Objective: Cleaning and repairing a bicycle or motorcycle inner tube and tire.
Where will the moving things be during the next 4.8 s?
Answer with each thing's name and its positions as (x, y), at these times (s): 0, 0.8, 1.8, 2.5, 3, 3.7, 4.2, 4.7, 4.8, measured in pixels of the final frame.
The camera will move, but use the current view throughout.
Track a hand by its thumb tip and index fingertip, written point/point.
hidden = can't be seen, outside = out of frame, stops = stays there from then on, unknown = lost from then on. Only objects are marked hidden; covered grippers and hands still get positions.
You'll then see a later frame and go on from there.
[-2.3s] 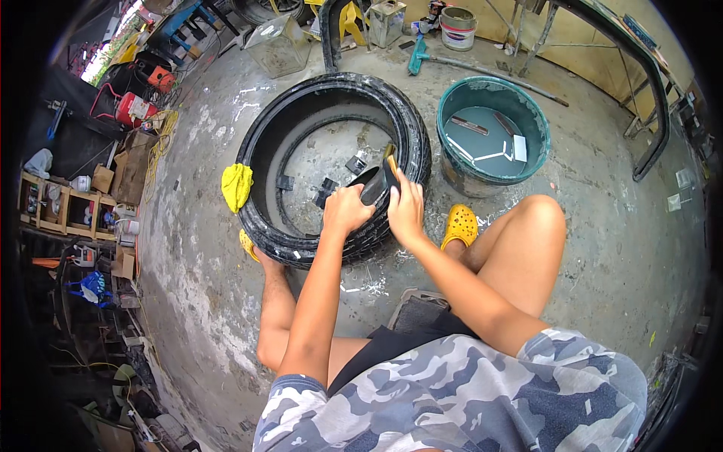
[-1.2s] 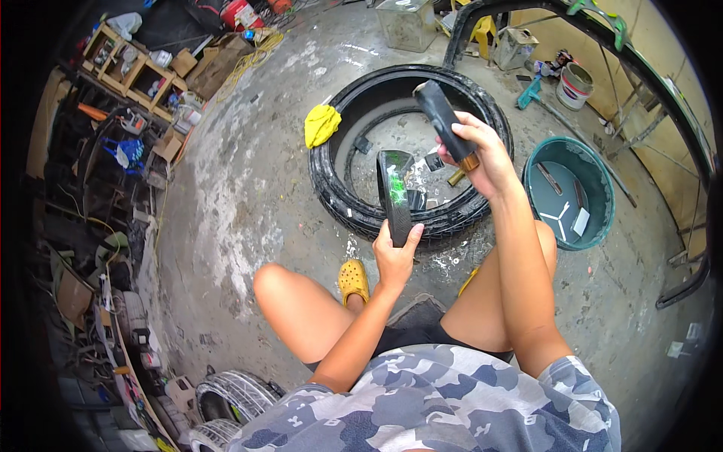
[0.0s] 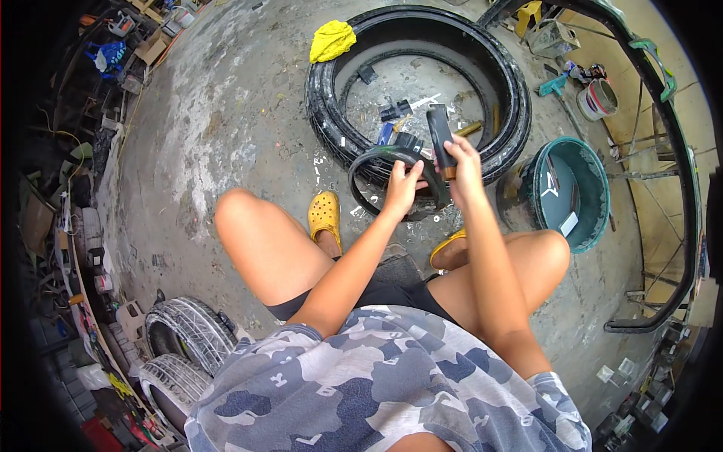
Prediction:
black loop-shaped part with green paint patch: (393, 181) (396, 183) (401, 182) (407, 194) (443, 191) (413, 189) stops
wooden sanding block: (442, 144) (453, 139) (453, 136) (565, 168) (524, 162) (435, 154) (412, 129) (440, 167) (441, 161)
black sandpaper sheet: (441, 137) (453, 136) (453, 135) (571, 165) (529, 161) (435, 158) (410, 134) (439, 176) (440, 170)
left hand: (420, 162)/(418, 160) (389, 154)/(393, 145) (396, 99)/(390, 101) (396, 173)/(401, 155) (409, 168)/(410, 152) (406, 165)/(409, 151) (410, 164)/(409, 152) (409, 168)/(410, 155) (411, 170)/(413, 156)
right hand: (446, 143)/(443, 135) (454, 142)/(462, 135) (453, 139)/(458, 135) (562, 164)/(564, 166) (551, 215)/(557, 216) (461, 165)/(456, 148) (420, 157)/(417, 133) (440, 185)/(437, 160) (441, 184)/(437, 159)

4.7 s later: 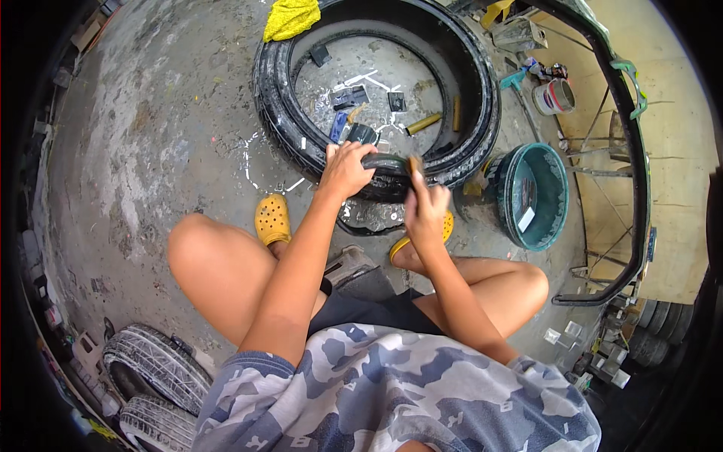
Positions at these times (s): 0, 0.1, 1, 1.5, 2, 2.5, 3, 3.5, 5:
wooden sanding block: (415, 174) (415, 167) (404, 145) (387, 122) (408, 137) (434, 188) (435, 198) (428, 144) (430, 163)
black sandpaper sheet: (413, 183) (414, 177) (402, 154) (387, 125) (404, 146) (430, 196) (431, 201) (425, 149) (427, 164)
left hand: (373, 169)/(374, 155) (375, 171)/(377, 156) (371, 165)/(373, 150) (365, 163)/(367, 149) (357, 160)/(361, 145) (356, 160)/(360, 145) (359, 158)/(362, 145) (362, 157)/(365, 144) (358, 180)/(362, 162)
right hand: (412, 192)/(413, 168) (413, 190)/(414, 166) (401, 167)/(406, 143) (387, 156)/(396, 131) (404, 166)/(415, 146) (421, 199)/(435, 182) (426, 202)/(438, 187) (423, 168)/(435, 151) (430, 170)/(438, 146)

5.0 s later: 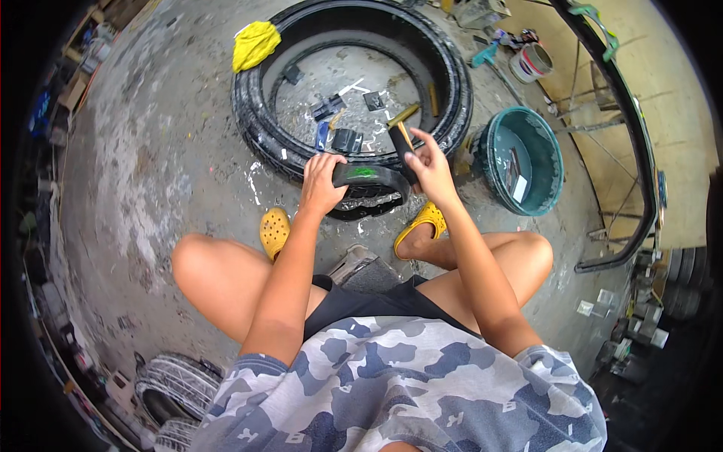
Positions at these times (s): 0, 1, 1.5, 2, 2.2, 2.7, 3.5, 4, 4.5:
black loop-shaped part with green paint patch: (369, 190) (371, 191) (371, 192) (393, 180) (414, 162) (418, 135) (416, 124) stops
wooden sanding block: (404, 149) (398, 181) (443, 192) (480, 166) (511, 147) (452, 141) (445, 99) (423, 120) (424, 125)
black sandpaper sheet: (402, 150) (394, 184) (441, 191) (480, 158) (513, 140) (447, 143) (442, 105) (425, 129) (425, 122)
left hand: (344, 181)/(343, 162) (356, 187)/(353, 170) (357, 188)/(353, 169) (382, 184)/(368, 155) (398, 175)/(371, 148) (408, 179)/(393, 165) (427, 141)/(407, 131) (430, 135)/(403, 129) (424, 145)/(404, 138)
right hand: (405, 156)/(409, 131) (398, 184)/(387, 162) (441, 183)/(443, 167) (494, 150)/(483, 134) (534, 135)/(511, 118) (454, 146)/(470, 124) (444, 128)/(459, 97) (430, 152)/(438, 113) (430, 153)/(432, 120)

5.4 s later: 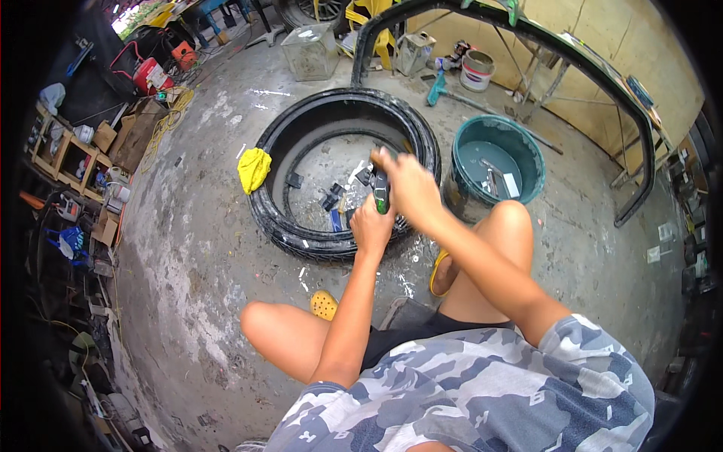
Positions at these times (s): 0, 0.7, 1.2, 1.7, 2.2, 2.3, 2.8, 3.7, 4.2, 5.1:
black loop-shaped part with green paint patch: (378, 190) (374, 184) (385, 174) (379, 173) (379, 173) (374, 173) (391, 167) (389, 173) (393, 179) (395, 180)
wooden sanding block: (381, 162) (394, 154) (388, 143) (386, 163) (390, 139) (383, 142) (402, 134) (399, 171) (407, 139) (411, 122)
black sandpaper sheet: (381, 168) (392, 157) (388, 148) (389, 170) (386, 143) (382, 147) (401, 139) (401, 175) (404, 142) (413, 129)
left hand: (392, 197)/(377, 203) (404, 218)/(388, 198) (406, 200)/(392, 188) (402, 199)/(392, 192) (406, 203)/(395, 201) (403, 201)/(393, 202) (413, 195)/(406, 197) (408, 203)/(397, 198) (409, 217)/(395, 215) (410, 218)/(398, 214)
right hand: (392, 188)/(378, 158) (391, 159)/(395, 139) (393, 159)/(390, 141) (400, 181)/(393, 158) (389, 151)/(392, 131) (383, 154)/(387, 134) (406, 147)/(405, 137) (407, 183)/(404, 168) (411, 149)/(414, 135) (410, 133)/(411, 122)

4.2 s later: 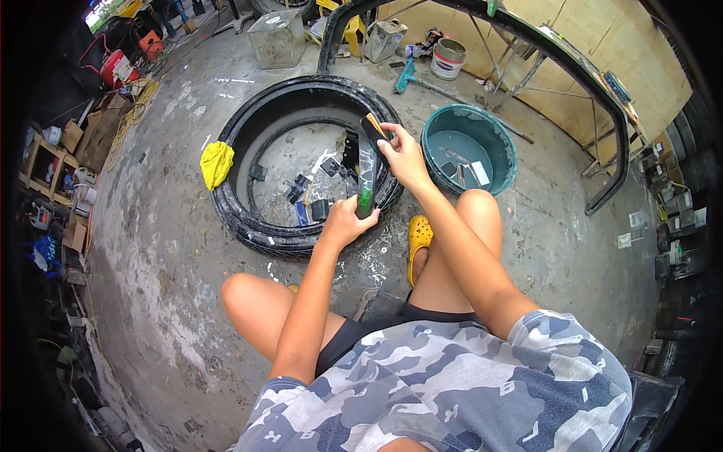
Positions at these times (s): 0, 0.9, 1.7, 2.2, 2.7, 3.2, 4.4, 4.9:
wooden sanding block: (376, 131) (381, 113) (369, 146) (362, 141) (382, 164) (382, 180) (404, 161) (390, 169)
black sandpaper sheet: (373, 133) (383, 120) (368, 153) (362, 147) (385, 173) (383, 189) (404, 157) (389, 170)
left hand: (378, 211)/(363, 209) (379, 212)/(367, 208) (391, 209)/(378, 187) (376, 188)/(360, 178) (392, 193)/(374, 183) (390, 190)/(370, 179) (391, 205)/(384, 216) (388, 197)/(371, 182)
right hand: (381, 141)/(383, 127) (380, 124)/(381, 113) (375, 160)/(370, 139) (374, 163)/(365, 141) (393, 180)/(386, 155) (393, 189)/(386, 164) (406, 146)/(403, 132) (388, 165)/(389, 140)

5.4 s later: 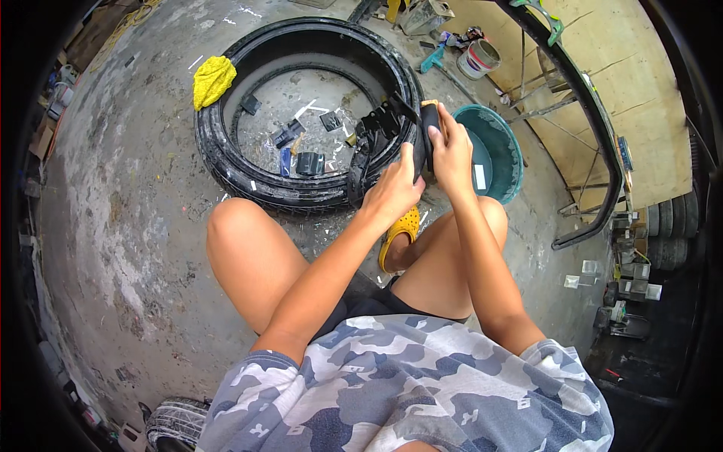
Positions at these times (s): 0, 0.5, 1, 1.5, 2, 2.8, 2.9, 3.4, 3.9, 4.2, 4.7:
black loop-shaped part with green paint patch: (387, 138) (381, 134) (374, 131) (358, 127) (356, 127) (352, 133) (352, 133) (361, 131) (360, 129) (365, 126) (391, 128)
wooden sanding block: (430, 132) (437, 148) (425, 148) (442, 153) (433, 110) (421, 147) (421, 147) (430, 154) (420, 165) (417, 174) (424, 141)
black sandpaper sheet: (429, 133) (435, 142) (413, 146) (402, 139) (410, 149) (408, 145) (408, 144) (417, 156) (423, 160) (422, 156) (420, 136)
left hand: (415, 176)/(403, 151) (417, 162)/(397, 132) (410, 152)/(394, 123) (401, 147)/(381, 117) (399, 139)/(397, 140) (404, 145)/(409, 150) (404, 145)/(410, 149) (406, 154)/(416, 145) (415, 162)/(403, 154) (407, 159)/(391, 137) (400, 161)/(387, 142)
right hand: (428, 135)/(437, 107) (440, 127)/(441, 114) (416, 142)/(431, 120) (421, 158)/(434, 129) (433, 132)/(429, 90) (413, 151)/(425, 131) (414, 151)/(426, 132) (429, 149)/(428, 137) (427, 152)/(424, 144) (428, 143)/(425, 143) (412, 145)/(413, 123)

